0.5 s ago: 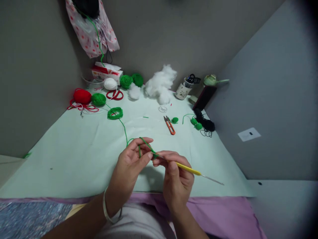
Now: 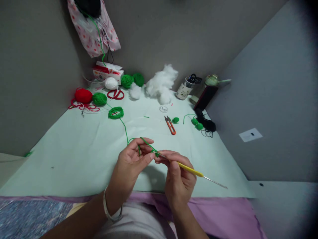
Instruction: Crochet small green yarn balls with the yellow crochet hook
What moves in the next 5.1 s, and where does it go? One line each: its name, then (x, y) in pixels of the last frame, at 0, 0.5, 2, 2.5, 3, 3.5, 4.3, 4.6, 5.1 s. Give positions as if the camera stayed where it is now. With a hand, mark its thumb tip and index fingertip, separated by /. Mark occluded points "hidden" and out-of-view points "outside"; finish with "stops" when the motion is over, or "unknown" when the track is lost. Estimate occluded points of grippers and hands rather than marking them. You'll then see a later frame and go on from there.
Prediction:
yellow crochet hook: (189, 169) (188, 181) (186, 168) (186, 157) (184, 166) (190, 161) (184, 159) (192, 167) (186, 156)
small green crochet piece: (157, 154) (154, 154) (158, 160) (154, 160) (158, 159) (157, 156) (158, 157) (154, 154) (158, 157)
left hand: (155, 152)/(152, 143) (154, 156)/(154, 146) (158, 158)/(158, 146) (157, 158)/(161, 148) (158, 156)/(158, 147) (157, 153)/(156, 138) (159, 155)/(158, 140) (158, 154)/(161, 146) (158, 157)/(158, 145)
right hand: (173, 160)/(168, 159) (166, 167)/(161, 165) (168, 162)/(162, 161) (177, 154)/(171, 157) (167, 160)/(161, 158) (173, 157)/(167, 156) (171, 156)/(163, 154) (173, 159)/(166, 156) (176, 152)/(169, 154)

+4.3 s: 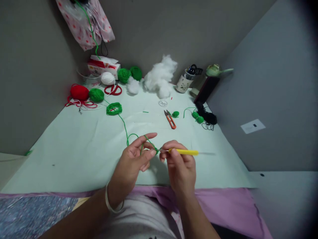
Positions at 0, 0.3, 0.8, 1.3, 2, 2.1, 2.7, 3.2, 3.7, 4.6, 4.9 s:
yellow crochet hook: (184, 152) (193, 160) (186, 149) (195, 160) (191, 172) (186, 176) (187, 162) (190, 158) (190, 150) (196, 168) (190, 152)
left hand: (158, 150)/(157, 135) (157, 149)/(161, 140) (157, 151)/(158, 139) (156, 153)/(158, 141) (153, 153)/(154, 139) (154, 152)/(152, 138) (159, 151)/(157, 137) (160, 152)/(160, 139) (158, 152)/(158, 140) (155, 147)/(157, 137) (156, 149)/(154, 134)
right hand: (170, 150)/(162, 149) (173, 153)/(166, 150) (175, 146)/(169, 148) (178, 155)/(169, 156) (168, 162)/(160, 161) (161, 162)/(153, 157) (166, 154)/(158, 152) (172, 151)/(165, 153) (180, 148)/(171, 151) (175, 158)/(166, 153) (179, 148)/(171, 150)

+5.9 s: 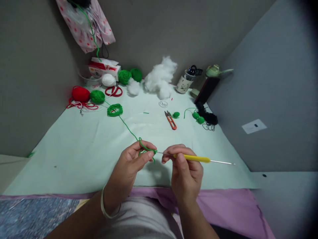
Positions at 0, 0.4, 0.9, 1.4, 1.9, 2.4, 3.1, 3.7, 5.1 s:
yellow crochet hook: (193, 158) (192, 158) (184, 147) (189, 144) (199, 153) (197, 161) (194, 156) (199, 165) (190, 154)
small green crochet piece: (154, 152) (156, 154) (159, 154) (161, 157) (162, 160) (162, 154) (159, 153) (157, 155) (162, 153)
left hand: (156, 151)/(155, 150) (156, 152)/(154, 151) (140, 142)/(143, 132) (122, 135)/(120, 128) (157, 144)/(164, 157) (165, 153)/(163, 137) (161, 152)/(158, 134) (156, 153)/(156, 138) (163, 152)/(164, 143)
right hand: (179, 153)/(170, 154) (175, 154)/(167, 155) (177, 145)/(169, 151) (180, 143)/(172, 151) (186, 151)/(177, 156) (177, 153)/(169, 152) (177, 151)/(171, 152) (180, 160)/(170, 161) (173, 149)/(167, 149)

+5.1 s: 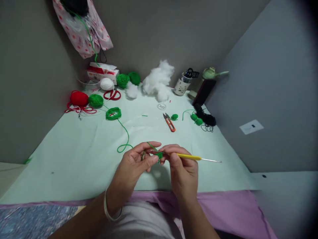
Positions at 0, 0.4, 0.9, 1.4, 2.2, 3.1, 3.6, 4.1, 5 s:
yellow crochet hook: (188, 157) (193, 154) (193, 173) (193, 160) (188, 155) (179, 182) (168, 187) (187, 154) (189, 172)
left hand: (161, 155)/(162, 146) (158, 156)/(160, 147) (153, 158)/(155, 144) (158, 154)/(158, 140) (159, 157)/(160, 146) (157, 155)/(157, 143) (158, 155)/(159, 145) (159, 158)/(160, 147) (152, 156)/(151, 144)
right hand: (171, 152)/(164, 152) (180, 152)/(171, 155) (169, 166)/(159, 164) (177, 156)/(169, 157) (171, 152)/(164, 152) (163, 165)/(156, 159) (160, 165)/(154, 158) (175, 152)/(167, 154) (169, 163)/(161, 162)

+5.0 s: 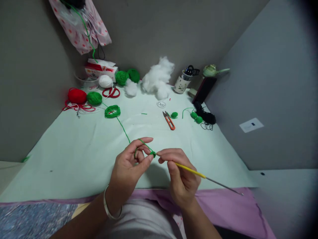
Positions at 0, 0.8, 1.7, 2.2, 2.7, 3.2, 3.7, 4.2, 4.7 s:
yellow crochet hook: (189, 170) (183, 172) (185, 154) (179, 147) (185, 150) (185, 184) (184, 160) (187, 158) (189, 153)
left hand: (152, 154)/(151, 141) (159, 154)/(158, 141) (158, 153)/(158, 139) (156, 154)/(159, 145) (156, 155)/(156, 145) (155, 157)/(153, 143) (158, 155)/(158, 144) stops
right hand: (170, 161)/(161, 160) (162, 159)/(156, 153) (171, 151)/(163, 152) (173, 145)/(166, 150) (177, 148)/(168, 153) (161, 168)/(152, 163) (168, 154)/(160, 155) (170, 154)/(164, 155) (178, 152)/(169, 154)

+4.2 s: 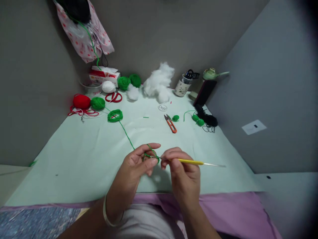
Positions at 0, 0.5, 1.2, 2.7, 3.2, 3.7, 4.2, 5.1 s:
yellow crochet hook: (189, 161) (191, 157) (196, 164) (197, 163) (199, 165) (200, 180) (187, 193) (179, 184)
left hand: (159, 157)/(159, 146) (158, 159)/(160, 148) (154, 153)/(156, 148) (164, 166)/(162, 146) (160, 157)/(161, 148) (157, 158)/(158, 151) (155, 159)/(152, 150) (158, 160)/(156, 145)
right hand: (173, 157)/(166, 159) (180, 156)/(172, 158) (179, 160)/(171, 161) (183, 160)/(174, 161) (182, 161)/(174, 163) (175, 171)/(169, 167) (166, 175)/(158, 169) (160, 167)/(154, 161)

